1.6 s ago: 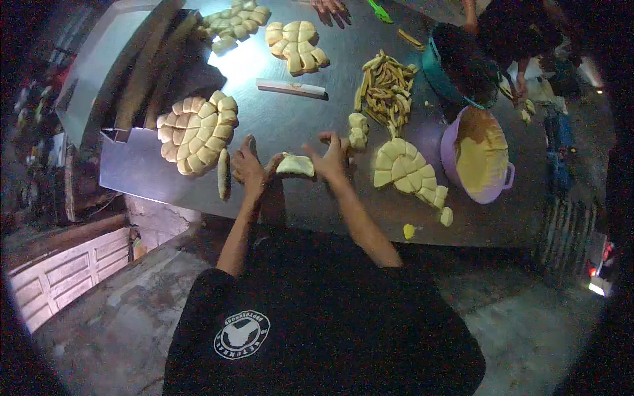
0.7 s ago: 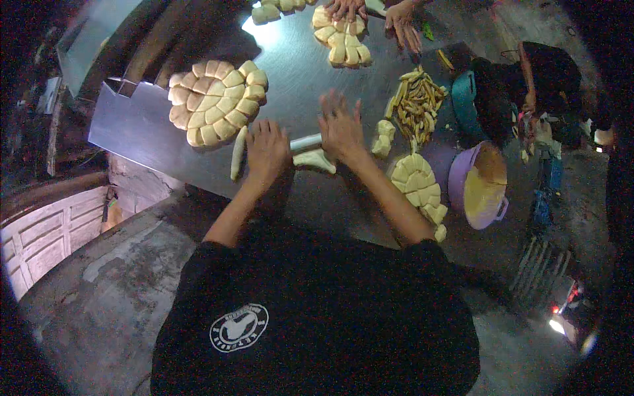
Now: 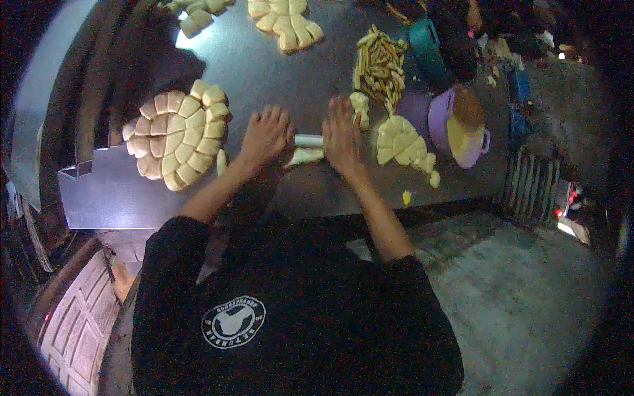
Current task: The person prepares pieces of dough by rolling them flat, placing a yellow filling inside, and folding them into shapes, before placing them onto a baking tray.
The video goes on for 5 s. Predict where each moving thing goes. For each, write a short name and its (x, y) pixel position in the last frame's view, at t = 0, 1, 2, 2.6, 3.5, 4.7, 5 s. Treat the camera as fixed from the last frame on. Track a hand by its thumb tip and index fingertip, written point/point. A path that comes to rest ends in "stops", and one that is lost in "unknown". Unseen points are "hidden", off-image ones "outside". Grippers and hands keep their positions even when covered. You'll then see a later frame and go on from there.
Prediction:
white rolling pin: (308, 141) (292, 162) (299, 146) (299, 171) (281, 111) (322, 88) (322, 88)
pale dough piece: (305, 156) (305, 156) (305, 156) (305, 156) (305, 156) (285, 136) (288, 129)
left hand: (289, 127)/(283, 117) (265, 174)/(259, 156) (271, 134)/(257, 124) (277, 182)/(264, 169) (267, 99)/(256, 91) (269, 135)/(251, 117) (287, 154)/(266, 132)
right hand: (323, 125)/(332, 102) (312, 142)/(311, 119) (309, 102)/(312, 78) (324, 149)/(325, 125) (298, 108)/(292, 94) (287, 129)/(285, 101) (297, 141)/(295, 114)

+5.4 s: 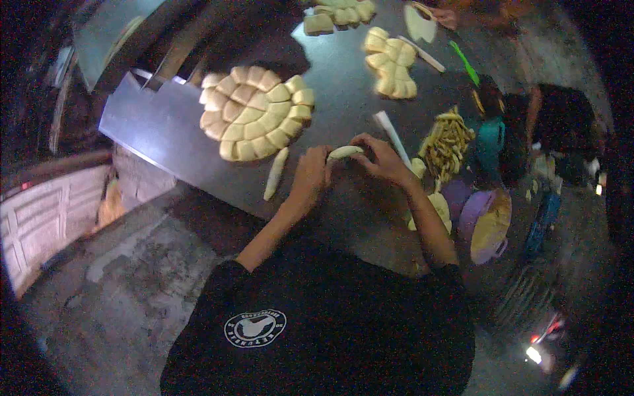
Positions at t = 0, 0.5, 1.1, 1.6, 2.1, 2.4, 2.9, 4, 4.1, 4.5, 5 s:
pale dough piece: (345, 151) (266, 178) (274, 180) (279, 175) (279, 187) (260, 184) stops
rolled dough log: (275, 173) (275, 173) (275, 173) (285, 188) (283, 196) (267, 189) stops
pale dough piece: (446, 247) (446, 247) (446, 247) (446, 247) (446, 247) (446, 247) (446, 247) (446, 247) (446, 247) (436, 241) (471, 291)
left hand: (331, 161)/(328, 149) (276, 194)/(264, 176) (263, 186)/(260, 179) (262, 185)/(259, 179) (279, 209)/(269, 187) (256, 212)/(242, 187) (264, 162)/(252, 143) (344, 216)/(360, 195) (354, 195)/(370, 177) (397, 201)/(413, 187) (425, 256)/(441, 244)
right hand: (353, 157)/(352, 146) (294, 164)/(274, 161) (289, 167)/(280, 161) (292, 159)/(288, 154) (298, 176)/(297, 161) (287, 171)/(288, 156) (402, 266)/(415, 258) (368, 176)/(371, 163) (389, 184)/(394, 173) (426, 239)/(432, 246) (463, 280)/(462, 282)

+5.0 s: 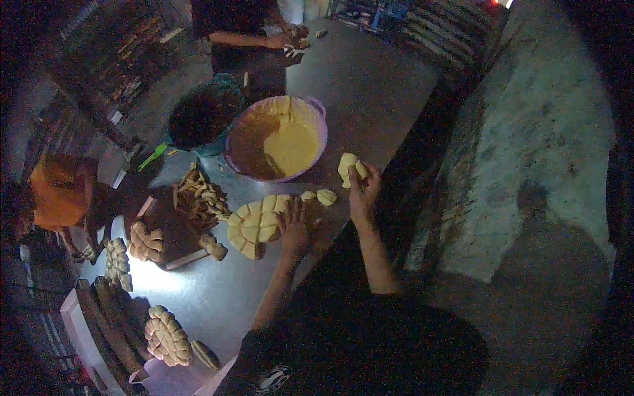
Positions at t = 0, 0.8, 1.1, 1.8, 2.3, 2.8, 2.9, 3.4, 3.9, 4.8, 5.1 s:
pale dough piece: (351, 168) (338, 171) (274, 165) (189, 160) (218, 136) (192, 161) (182, 192) (223, 264) (239, 274) (194, 327) (195, 323)
yellow banana strip: hidden hidden hidden hidden (193, 230) (181, 225) (181, 227) (236, 262) (252, 264) hidden hidden
left hand: (317, 220)/(305, 199) (304, 210)/(290, 196) (295, 279)/(285, 231) (204, 228)/(189, 220) (186, 239)/(192, 240) (177, 236)/(179, 235) (175, 239)/(177, 235) (203, 277)/(233, 258) (231, 282)/(238, 276) (219, 321)/(210, 311) (213, 325)/(209, 317)
right hand: (348, 170)/(361, 164) (332, 187)/(328, 167) (288, 234)/(268, 201) (207, 153)/(202, 144) (207, 117)/(217, 127) (199, 140)/(197, 143) (198, 172)/(190, 169) (235, 239)/(222, 233) (270, 247)/(254, 239) (213, 307)/(202, 303) (215, 310)/(212, 305)

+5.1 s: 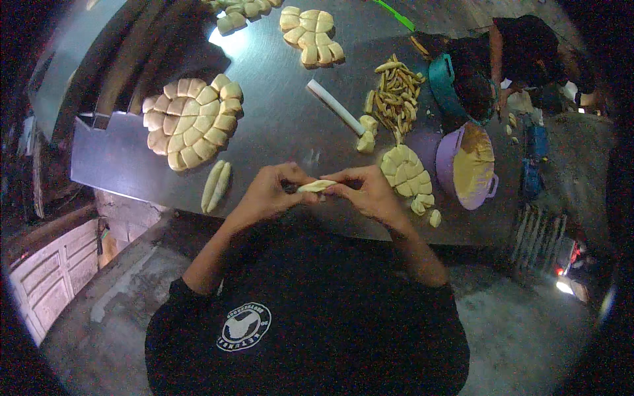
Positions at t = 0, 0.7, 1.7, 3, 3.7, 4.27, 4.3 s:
white rolling pin: (335, 108) (335, 108) (305, 121) (314, 142) (295, 177) (300, 167) (299, 157)
pale dough piece: (316, 186) (302, 167) (296, 175) stops
left hand: (311, 199)/(312, 185) (290, 162)/(264, 131) (269, 159)/(232, 153) (304, 119)/(296, 111) (270, 170)/(255, 149) (274, 159)/(266, 146) (276, 150)/(266, 138)
right hand: (330, 191)/(325, 179) (306, 161)/(326, 152) (318, 131)/(320, 119) (335, 128)/(350, 108) (316, 155)/(324, 130) (321, 143)/(329, 120) (322, 134)/(333, 111)

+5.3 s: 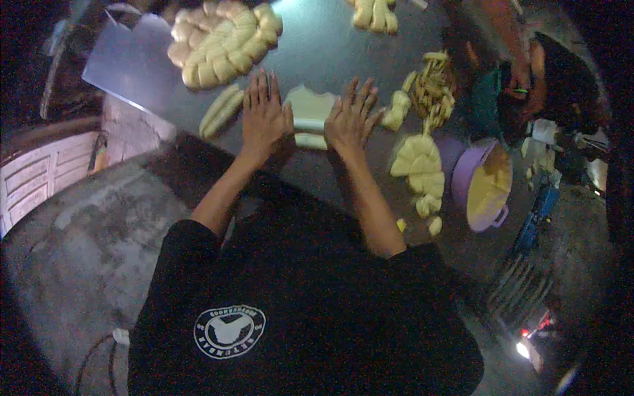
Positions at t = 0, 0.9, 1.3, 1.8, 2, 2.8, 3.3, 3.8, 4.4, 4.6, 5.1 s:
white rolling pin: (309, 125) (319, 102) (325, 78) (371, 76) stops
pale dough piece: (310, 114) (310, 114) (310, 114) (316, 122) (314, 120) (314, 102) (314, 86) (296, 95) (222, 106) (218, 103) (223, 96)
left hand: (286, 104)/(275, 76) (298, 75)/(291, 60) (309, 57)/(304, 42) (292, 153)/(301, 138) (287, 141)/(292, 130) (302, 116)/(289, 91) (313, 95)/(299, 64) (290, 99)/(289, 99) (212, 121)/(209, 118) (212, 125)/(208, 113) (219, 129)/(212, 111)
right hand: (341, 101)/(358, 79) (352, 74)/(370, 58) (344, 58)/(345, 50) (323, 152)/(327, 141) (318, 145)/(324, 139) (321, 104)/(347, 81) (321, 92)/(330, 65) (308, 90)/(308, 100) (240, 93)/(230, 83) (247, 88)/(235, 82) (232, 89)/(235, 79)

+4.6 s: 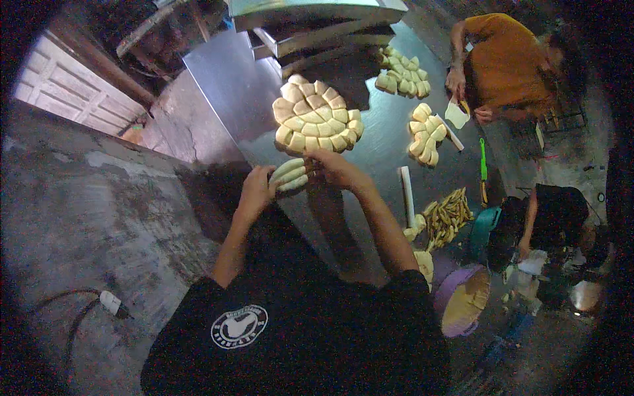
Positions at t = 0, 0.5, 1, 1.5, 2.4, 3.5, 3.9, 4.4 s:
pale dough piece: (290, 175) (291, 172) outside (269, 10) (269, 10) (269, 10) hidden hidden
rolled dough log: (293, 184) (291, 181) (320, 13) (272, 11) (272, 11) (272, 11) hidden hidden
pale dough piece: (287, 167) (290, 162) outside (266, 9) (266, 9) (266, 9) hidden hidden
small dough lump: (411, 234) (411, 234) (411, 234) (411, 234) (411, 234) (400, 241) (401, 249) hidden
left hand: (276, 181)/(276, 170) (274, 187)/(277, 169) (269, 53)/(251, 25) (200, 85)/(198, 81) (326, 244)/(337, 237) (359, 233)/(377, 222) (397, 242)/(397, 244) (392, 331)/(419, 309)
right hand: (315, 168)/(309, 158) (302, 162)/(307, 155) outside outside (374, 309)/(386, 319) (392, 242)/(397, 250) (382, 261)/(402, 255) (401, 305)/(420, 290)

